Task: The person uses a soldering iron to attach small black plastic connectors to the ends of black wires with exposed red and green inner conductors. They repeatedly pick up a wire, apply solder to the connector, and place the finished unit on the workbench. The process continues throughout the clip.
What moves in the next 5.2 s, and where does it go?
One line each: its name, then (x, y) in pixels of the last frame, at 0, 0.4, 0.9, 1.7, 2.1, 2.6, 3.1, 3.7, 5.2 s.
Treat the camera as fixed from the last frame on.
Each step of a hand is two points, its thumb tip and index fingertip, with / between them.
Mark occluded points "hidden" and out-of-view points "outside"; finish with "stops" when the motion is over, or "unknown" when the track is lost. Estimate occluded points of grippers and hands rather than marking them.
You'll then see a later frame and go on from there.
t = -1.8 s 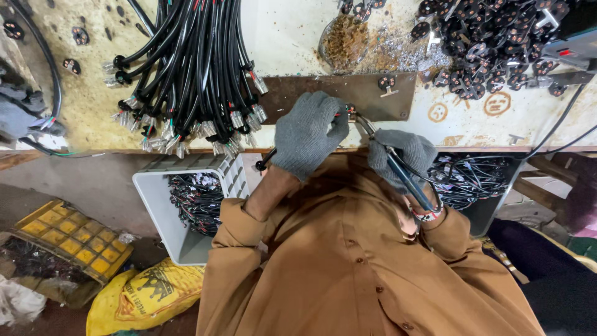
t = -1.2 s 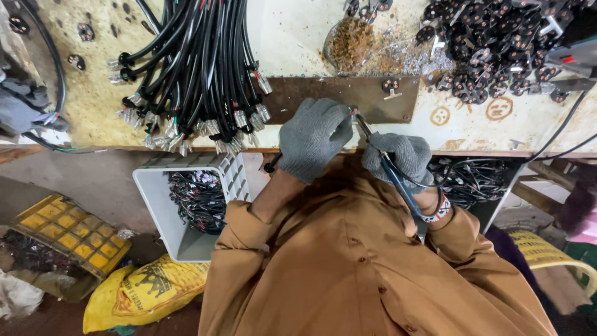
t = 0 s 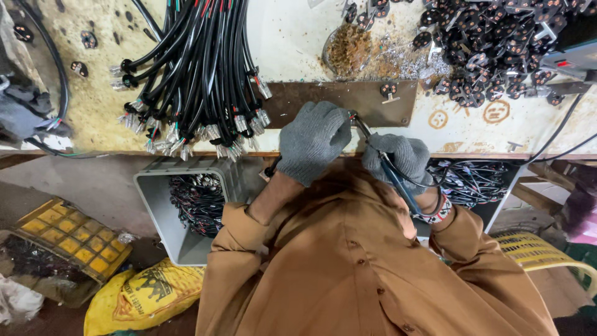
soldering iron with blue handle: (390, 170) (389, 169) (437, 157) (402, 138) (429, 150) (389, 139) (406, 150) (407, 141) (414, 162)
black cable with soldered connector: (276, 162) (275, 162) (264, 160) (269, 162) (273, 160) (274, 161) (321, 154) hidden hidden
small black connector with metal tab: (389, 90) (389, 90) (389, 90) (372, 99) (372, 94) (369, 98) stops
left hand: (345, 121)/(344, 118) (344, 119)/(342, 119) (333, 120)/(334, 117) (336, 121)/(335, 119) (346, 126)/(342, 124) (346, 126)/(341, 125) (316, 152)/(310, 148) (201, 72)/(171, 49) (337, 143)/(336, 136)
right hand: (392, 132)/(377, 160) (369, 152)/(376, 144) (423, 141)/(413, 127) (374, 108)/(400, 98) (404, 121)/(408, 113) (365, 110)/(383, 106) (377, 122)/(401, 115) (380, 114)/(404, 109) (388, 132)/(398, 127)

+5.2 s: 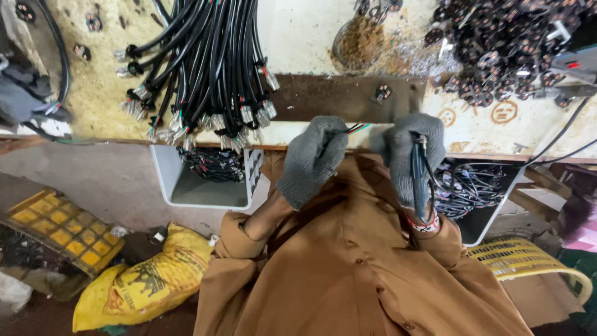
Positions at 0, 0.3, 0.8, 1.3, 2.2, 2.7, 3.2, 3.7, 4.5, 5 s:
soldering iron with blue handle: (418, 161) (416, 155) (421, 161) (405, 158) (425, 140) (396, 132) (411, 170) (401, 159) (394, 157) (393, 156)
black cable with red and green wires: (343, 131) (349, 139) (357, 138) (349, 135) (329, 115) (320, 111) (344, 115) (348, 112) stops
small black connector with metal tab: (382, 92) (382, 92) (382, 92) (382, 92) (381, 95) (367, 102) (359, 104) stops
left hand: (342, 139)/(341, 132) (354, 146)/(348, 135) (350, 142)/(348, 134) (354, 140)/(351, 130) (348, 105)/(344, 105) (341, 105)/(337, 101) (351, 116)/(352, 110) stops
right hand: (393, 130)/(403, 126) (370, 137)/(405, 124) (368, 142)/(406, 122) (361, 141)/(370, 128) (384, 110)/(414, 103) (360, 117)/(389, 109) (395, 145)/(399, 129) (382, 139)/(389, 130) (388, 137)/(386, 133) (377, 141)/(382, 129)

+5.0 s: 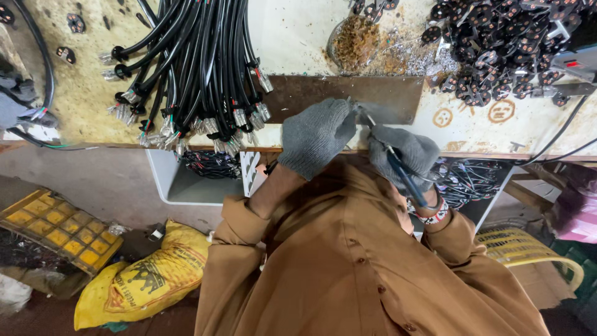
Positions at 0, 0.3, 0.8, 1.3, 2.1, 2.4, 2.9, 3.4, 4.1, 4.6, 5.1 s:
soldering iron with blue handle: (392, 159) (390, 160) (401, 158) (439, 143) (406, 134) (408, 133) (409, 144) (384, 135) (391, 162) (404, 159) (408, 151)
black cable with red and green wires: (349, 114) (348, 113) (346, 114) (326, 115) (323, 116) (324, 116) (342, 121) (268, 168) (337, 126) (347, 130) (341, 126)
small black connector with metal tab: (355, 106) (355, 106) (351, 107) (336, 104) (335, 105) (334, 105) (349, 114) (347, 113) (345, 112) (353, 115) (354, 104)
left hand: (352, 119)/(348, 113) (351, 115)/(347, 112) (350, 121)/(345, 116) (333, 115)/(329, 115) (332, 115)/(329, 112) (331, 117)/(327, 115) (347, 127)/(339, 121) (354, 130)/(343, 128) (338, 129)/(338, 117) (343, 134)/(343, 129) (349, 129)/(347, 121)
right hand: (375, 143)/(379, 131) (379, 141)/(381, 134) (386, 141)/(389, 129) (426, 93)/(433, 89) (377, 108)/(405, 102) (373, 113)/(404, 103) (387, 123)/(398, 120) (359, 115)/(387, 112) (352, 139)/(378, 128) (362, 135)/(394, 127) (371, 122)/(396, 113)

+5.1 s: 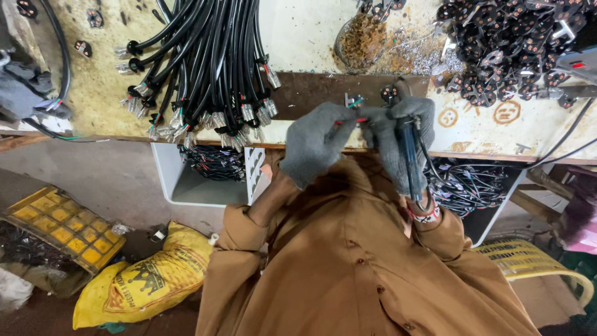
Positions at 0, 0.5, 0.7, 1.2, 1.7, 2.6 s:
soldering iron with blue handle: (409, 147) (403, 146) (402, 155) (400, 146) (385, 146) (386, 140)
black cable with red and green wires: (343, 122) (337, 126) (323, 116) (309, 77) (352, 119) (347, 109)
small black connector with metal tab: (356, 101) (353, 104) (342, 97) (315, 46) (357, 110) (356, 110)
left hand: (351, 124)/(349, 117) (351, 127)/(349, 120) (338, 108)/(334, 104) (328, 78)/(320, 77) (348, 127)/(347, 122) (346, 112)/(343, 107)
right hand: (373, 119)/(397, 111) (363, 125)/(395, 112) (370, 129)/(403, 123) (369, 119)/(394, 114) (363, 123)/(381, 113) (351, 119)/(376, 107)

